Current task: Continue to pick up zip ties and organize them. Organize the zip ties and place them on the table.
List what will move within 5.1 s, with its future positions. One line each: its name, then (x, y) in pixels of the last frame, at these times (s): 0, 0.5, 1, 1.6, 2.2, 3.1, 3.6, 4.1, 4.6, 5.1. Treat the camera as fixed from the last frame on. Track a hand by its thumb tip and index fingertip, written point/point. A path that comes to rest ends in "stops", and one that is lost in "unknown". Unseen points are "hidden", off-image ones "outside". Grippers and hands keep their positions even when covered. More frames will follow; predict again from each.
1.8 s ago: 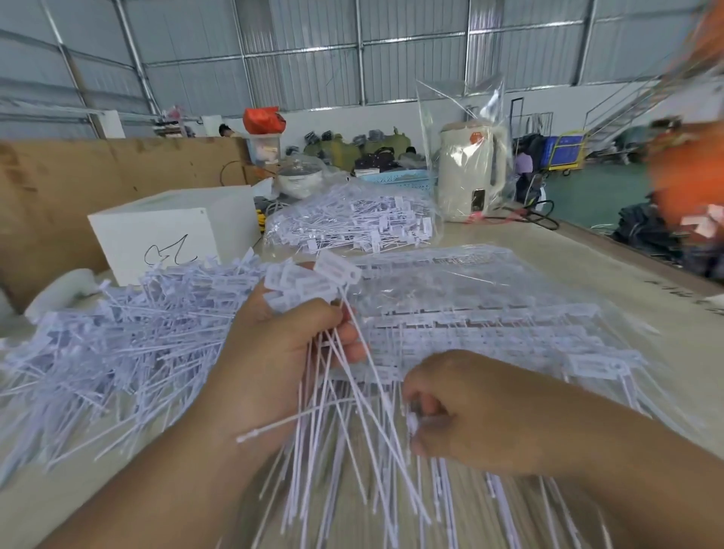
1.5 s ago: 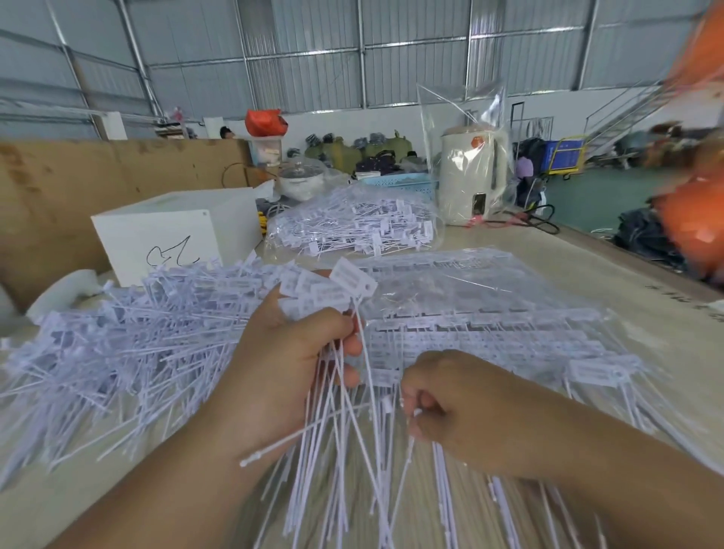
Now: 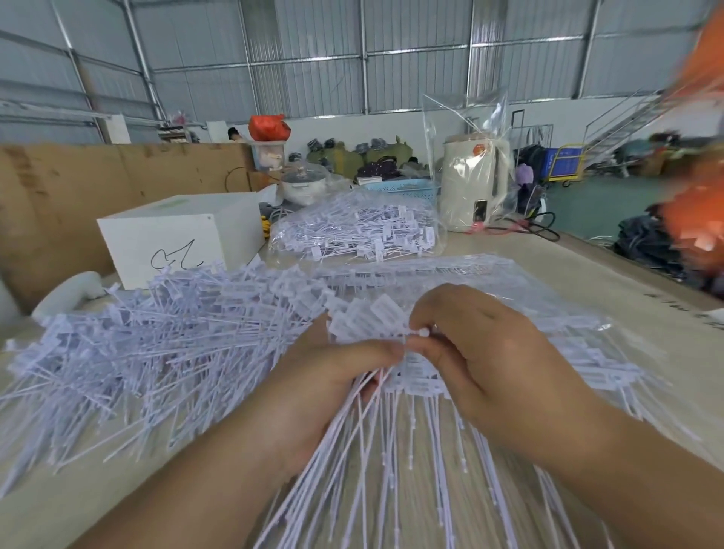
bunch of white zip ties: (356, 374) (284, 349) (312, 315) hidden hidden hidden hidden hidden hidden hidden
set of white tagged zip ties: hidden (414, 387) (410, 388) (429, 392) (425, 393) (375, 390) (380, 341) (373, 292) (401, 322) (394, 295)
left hand: (409, 363)/(406, 331) (318, 302)/(309, 278) (334, 325)/(298, 275) (338, 304)/(294, 241) (351, 329)/(343, 283) (339, 318)/(340, 300) (308, 325)/(309, 307) (304, 286)/(317, 284) (368, 307)/(380, 322) (369, 279)/(382, 303)
right hand: (417, 332)/(413, 334) (393, 350)/(394, 284) (401, 406)/(411, 377) (460, 389)/(414, 356) (463, 385)/(403, 369) (368, 388)/(359, 367) (375, 348)/(377, 328) (400, 318)/(388, 289) (405, 333)/(405, 326) (391, 301)/(440, 329)

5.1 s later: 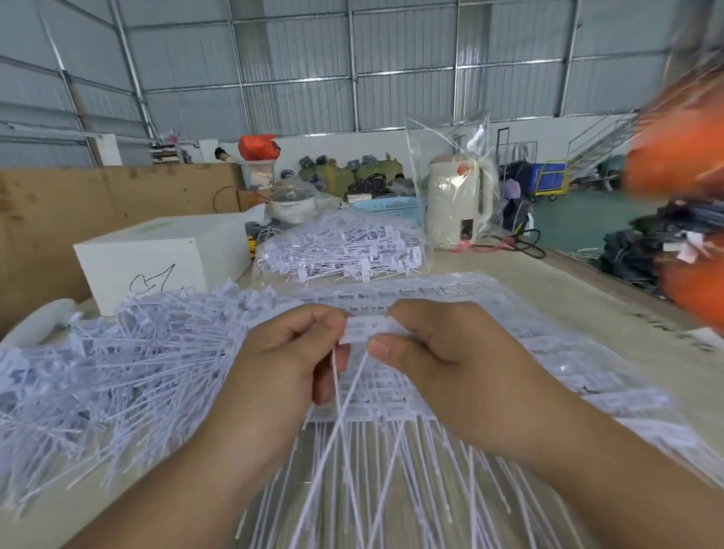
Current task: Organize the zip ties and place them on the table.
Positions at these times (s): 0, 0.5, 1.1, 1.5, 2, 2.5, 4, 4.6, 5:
set of white tagged zip ties: (364, 334) (352, 361) (360, 362) (363, 358) (373, 383) (357, 366) (359, 380) (365, 371) (361, 375)
left hand: (342, 314)/(355, 338) (338, 331)/(340, 322) (366, 332)/(367, 349) (350, 324)/(363, 336) (374, 352)/(398, 354) (372, 349)/(368, 333) (376, 356)/(371, 351) (379, 341)/(375, 329) (386, 358)/(374, 344)
right hand: (363, 338)/(414, 368) (361, 371)/(419, 396) (354, 355)/(371, 385) (349, 371)/(354, 322) (349, 385)/(354, 286) (360, 370)/(405, 389) (371, 397)/(392, 411) (358, 375)/(354, 301) (353, 395)/(348, 377)

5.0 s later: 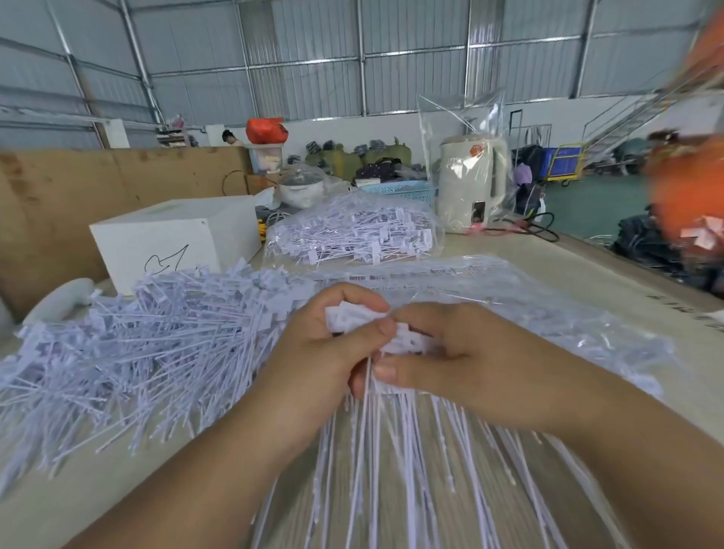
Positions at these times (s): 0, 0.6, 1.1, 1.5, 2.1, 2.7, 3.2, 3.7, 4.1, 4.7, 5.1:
set of white tagged zip ties: (379, 345) (380, 339) (365, 338) (361, 339) (359, 314) (366, 347) (360, 350) (347, 340) (378, 350) (386, 360) (388, 368)
left hand: (404, 329)/(392, 315) (396, 310)/(382, 295) (371, 320)/(363, 294) (363, 319)/(349, 292) (331, 282)/(319, 279) (386, 313)/(376, 295) (378, 322)/(367, 288) (345, 285)/(333, 269) (380, 304)/(385, 286) (384, 316)/(385, 267) (404, 318)/(386, 259)
right hand: (371, 364)/(365, 349) (381, 323)/(382, 308) (383, 352)/(431, 362) (390, 349)/(425, 365) (391, 284)/(428, 323) (357, 368)/(365, 284) (378, 344)/(428, 374) (461, 232)/(467, 286) (382, 307)/(375, 283) (375, 316)/(385, 341) (373, 324)/(362, 333)

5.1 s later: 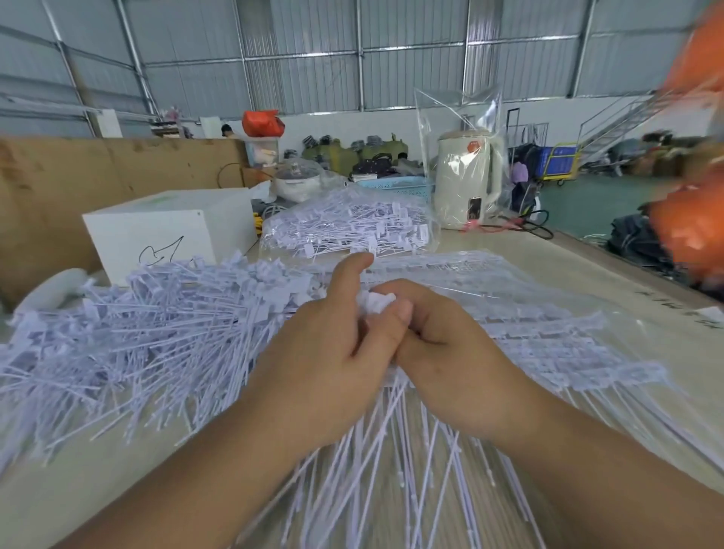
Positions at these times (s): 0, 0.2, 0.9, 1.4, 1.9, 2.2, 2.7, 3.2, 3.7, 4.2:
set of white tagged zip ties: (385, 357) (382, 351) (399, 351) (416, 353) (422, 353) (417, 357) (417, 355) (413, 351) (426, 329) (406, 328)
left hand: (401, 306)/(384, 249) (396, 299)/(386, 262) (399, 320)/(395, 258) (408, 315)/(392, 263) (397, 471)/(425, 434) (392, 468)/(414, 432) (391, 361)/(398, 359) (400, 333)/(394, 320) (410, 337)/(417, 335) (446, 380)/(457, 347)
right hand: (371, 314)/(359, 322) (368, 306)/(357, 309) (380, 321)/(387, 333) (397, 329)/(408, 337) (397, 325)/(425, 331) (393, 333)/(416, 343) (400, 333)/(397, 331) (397, 332)/(391, 335) (409, 294)/(411, 302) (390, 301)/(394, 301)

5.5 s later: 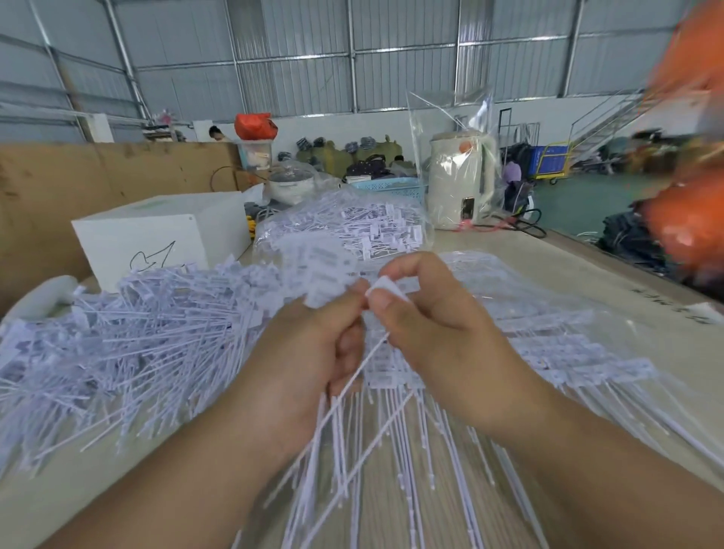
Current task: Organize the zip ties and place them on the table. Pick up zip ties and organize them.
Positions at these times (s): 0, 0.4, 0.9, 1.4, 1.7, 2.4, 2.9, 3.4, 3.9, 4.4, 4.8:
set of white tagged zip ties: (322, 328) (350, 329) (309, 340) (364, 344) (372, 340) (382, 332) (236, 291) (251, 287) (242, 291) stops
strip of white zip ties: hidden hidden hidden hidden hidden hidden (386, 391) (368, 406) (470, 391) (451, 394) (492, 385)
left hand: (369, 286)/(355, 322) (400, 321)/(397, 339) (328, 272)/(313, 306) (386, 294)/(421, 307) (411, 320)/(425, 341) unknown
right hand: (372, 288)/(377, 295) (359, 345)/(353, 295) (398, 259)/(412, 317) (387, 275)/(393, 321) (406, 264)/(419, 317) (367, 296)/(368, 307) (355, 384)/(360, 358) (379, 393)/(367, 380) (325, 409)/(321, 410) (310, 434)/(312, 422) (347, 348)/(346, 359)

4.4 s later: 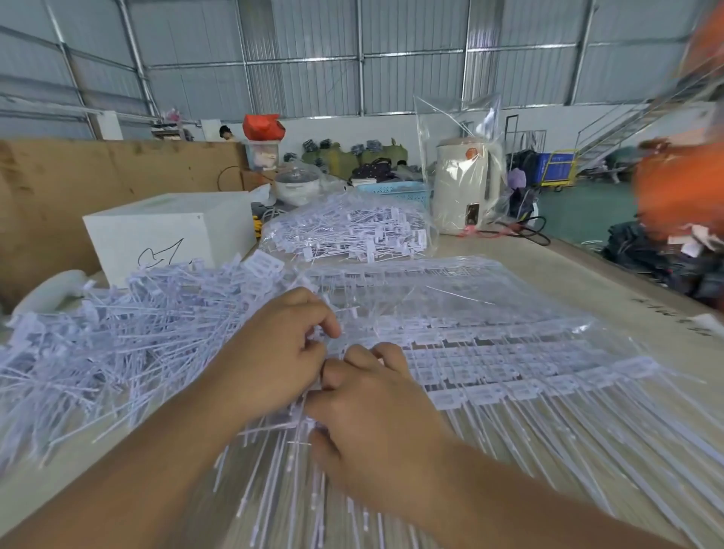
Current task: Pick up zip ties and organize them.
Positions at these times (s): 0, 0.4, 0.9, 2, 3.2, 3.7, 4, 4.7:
single white zip tie: (285, 426) (285, 426) (337, 440) (279, 300) hidden hidden hidden hidden
strip of white zip ties: (452, 398) (494, 390) (494, 390) (379, 365) (375, 355) (387, 353) (395, 346) (406, 285)
left hand: (310, 342)/(340, 341) (337, 325)/(350, 346) (356, 460)/(355, 429) (274, 285)/(273, 278) (341, 295)/(350, 347) (368, 346)/(357, 350) (371, 360)/(343, 347) (299, 285)/(290, 282)
right hand: (313, 433)/(315, 421) (351, 350)/(351, 360) (352, 378)/(349, 379) (365, 365)/(370, 351) (393, 355)/(405, 367) (380, 377)/(403, 377) (362, 385)/(422, 390) (384, 302)/(405, 278)

